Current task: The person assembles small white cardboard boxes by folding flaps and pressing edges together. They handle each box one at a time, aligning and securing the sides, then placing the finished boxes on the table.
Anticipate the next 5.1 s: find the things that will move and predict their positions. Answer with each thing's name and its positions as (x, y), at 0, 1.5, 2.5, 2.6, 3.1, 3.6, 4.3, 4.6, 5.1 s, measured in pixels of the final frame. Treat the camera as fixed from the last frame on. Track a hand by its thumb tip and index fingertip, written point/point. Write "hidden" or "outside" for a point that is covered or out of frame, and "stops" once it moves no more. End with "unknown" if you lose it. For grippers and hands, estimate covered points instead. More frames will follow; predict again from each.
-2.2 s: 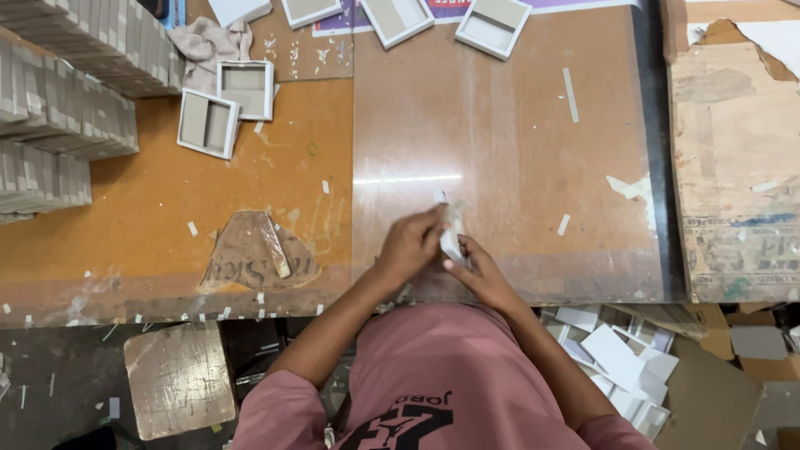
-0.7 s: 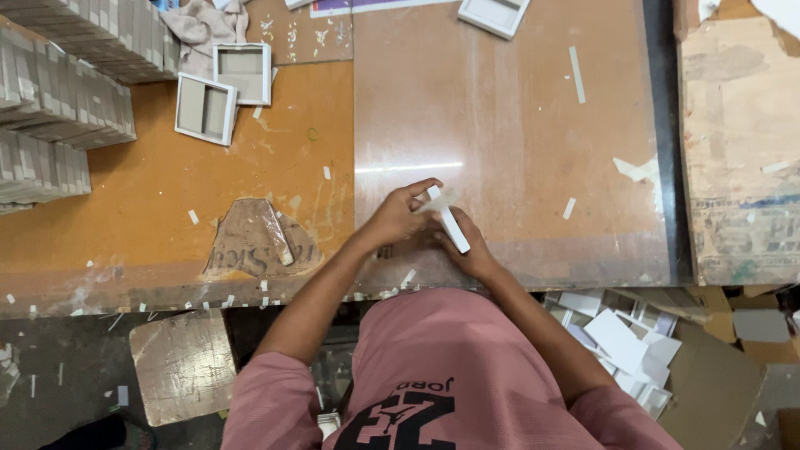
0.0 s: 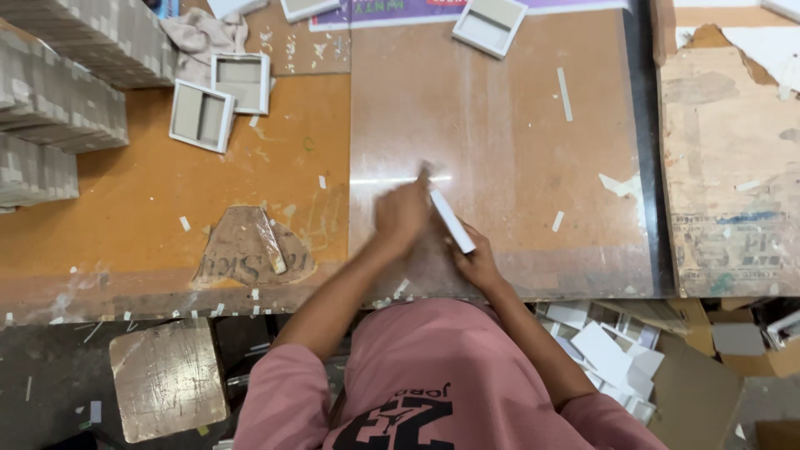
white cardboard box: (451, 221) (433, 224) hidden hidden hidden hidden hidden hidden hidden
flat creasing stick: (424, 179) (414, 248) (361, 253) (361, 256) (355, 262) (357, 255) (361, 259) (363, 262) (290, 56)
white cardboard box with grey insert: (490, 24) (490, 24) (490, 24) (490, 24) (490, 24) (490, 24) (490, 24) (490, 24) outside
white cardboard box with grey insert: (309, 5) (309, 5) (309, 5) (309, 5) (309, 5) (309, 5) (309, 5) (309, 5) (381, 5)
plain white cardboard box: (235, 5) (235, 5) (235, 5) (235, 5) (235, 5) (235, 5) (235, 5) (235, 5) outside
left hand: (423, 189)/(420, 170) (437, 260)/(446, 253) (373, 258)/(379, 244) (374, 261)/(379, 246) (369, 265)/(373, 251) (370, 259)/(375, 244) (374, 263)/(378, 248) (383, 261)/(373, 243) (324, 56)/(271, 15)
right hand: (449, 244)/(452, 226) (450, 266)/(456, 210) (526, 342)/(550, 336) (509, 331)/(529, 323) (509, 313)/(525, 307) (502, 335)/(513, 334) (527, 334)/(532, 336) (494, 207)/(500, 204) (430, 53)/(472, 13)

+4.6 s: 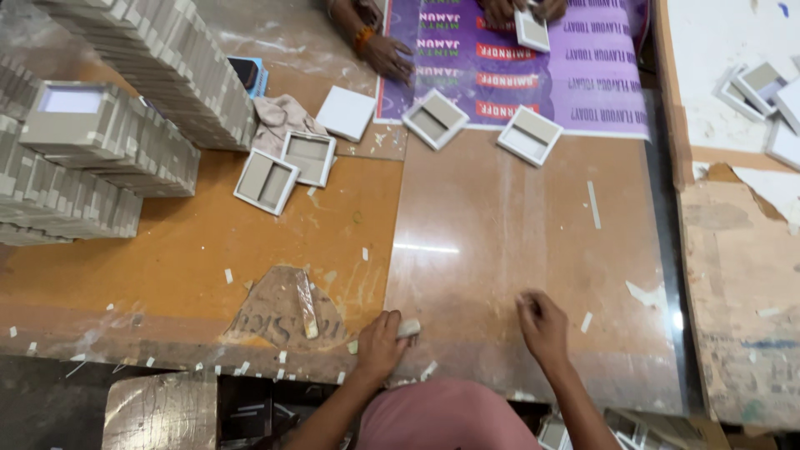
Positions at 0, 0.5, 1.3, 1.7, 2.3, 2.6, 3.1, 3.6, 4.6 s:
flat creasing stick: (386, 336) (354, 144) (349, 284) (392, 298) (466, 322) (406, 244) (469, 330) (437, 294) (400, 267)
white cardboard box with grey insert: (530, 135) (531, 134) (439, 262) (476, 285) (465, 295) (456, 302) (467, 297) (466, 304) (469, 314)
white cardboard box with grey insert: (435, 119) (449, 137) (380, 290) (366, 293) stops
plain white cardboard box: (345, 112) (351, 77) (361, 242) (332, 254) stops
left hand: (406, 338)/(400, 318) (383, 148)/(346, 112) (380, 279)/(331, 235) (403, 290)/(402, 295) (467, 325)/(464, 324) (418, 262)/(413, 243) (466, 336)/(479, 317) (444, 300)/(439, 282) (416, 273)/(413, 265)
right hand: (521, 301)/(526, 299) (470, 159)/(508, 134) (400, 317)/(408, 285) (474, 316)/(477, 292) (476, 331)/(460, 319) (459, 332)/(450, 318) (456, 336)/(462, 294) (445, 321)/(449, 295) (442, 345)/(442, 315)

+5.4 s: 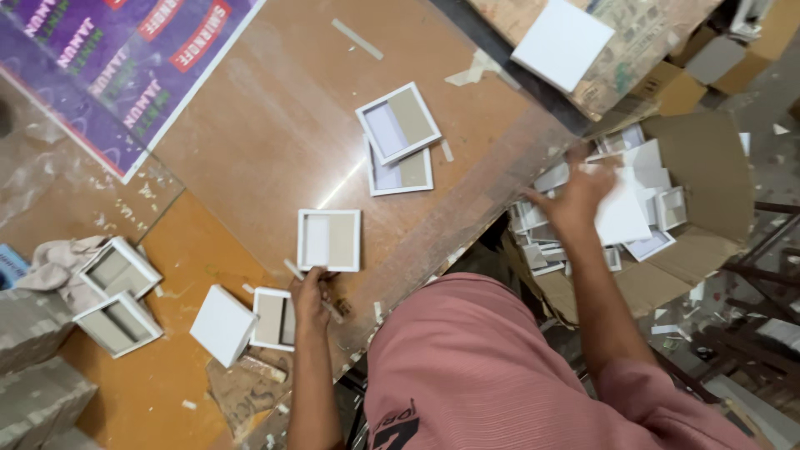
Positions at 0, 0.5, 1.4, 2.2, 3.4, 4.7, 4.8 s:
flat creasing stick: (310, 285) (320, 292) (318, 284) (358, 225) (370, 230) (387, 236) (391, 229)
white cardboard box with grey insert: (329, 240) (340, 245) (349, 244) (373, 210) (365, 218) (369, 233) (372, 228)
white box with lilac and grey interior: (399, 122) (460, 163) hidden hidden hidden hidden hidden
white box with lilac and grey interior: (400, 169) (497, 171) hidden hidden hidden hidden hidden
plain white cardboard box: (561, 44) (561, 44) (700, 110) (647, 239) stops
left hand: (322, 266)/(320, 263) (332, 272)/(328, 267) (340, 267)/(334, 262) (373, 215)/(350, 213) (381, 239)/(372, 217) (388, 244)/(379, 226) (396, 238)/(387, 220)
right hand: (518, 191)/(578, 135) (447, 224)/(454, 214) (581, 149)/(646, 103) (406, 231)/(386, 204) (394, 228)/(381, 212) (402, 238)/(381, 224) (398, 237)/(384, 222)

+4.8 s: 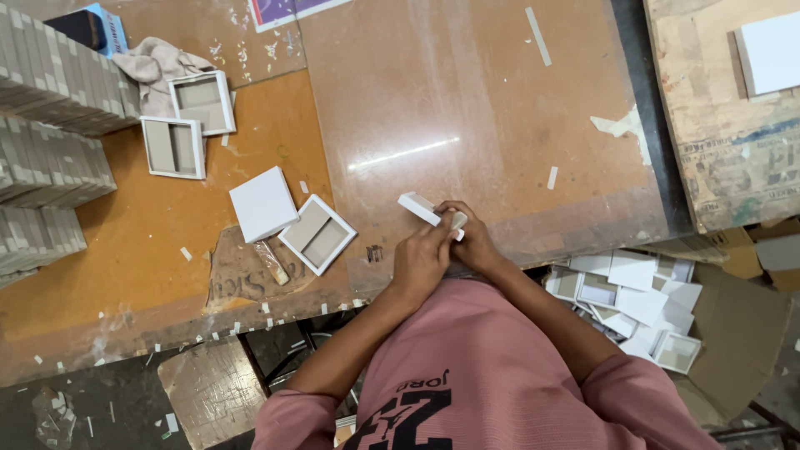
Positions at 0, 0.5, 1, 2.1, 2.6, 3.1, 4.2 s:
flat creasing stick: (452, 225) (368, 194) (397, 188) (412, 242) (423, 211) (469, 219) (309, 256)
white cardboard box with grey insert: (430, 215) (439, 207) (439, 206) (434, 214) (459, 223) (455, 222) hidden
white cardboard box with grey insert: (318, 234) (318, 234) (318, 234) (318, 234) (318, 234) (318, 234) (306, 258)
left hand: (453, 235)/(453, 215) (365, 204)/(375, 180) (416, 194)/(428, 186) (432, 257)/(442, 247) (428, 212)/(432, 198) (466, 224)/(473, 209) (328, 246)/(279, 252)
right hand: (442, 235)/(440, 216) (450, 235)/(505, 176) (442, 246)/(471, 188) (443, 256)/(465, 198) (480, 260)/(473, 205) (473, 238)/(464, 227) (452, 255)/(449, 229)

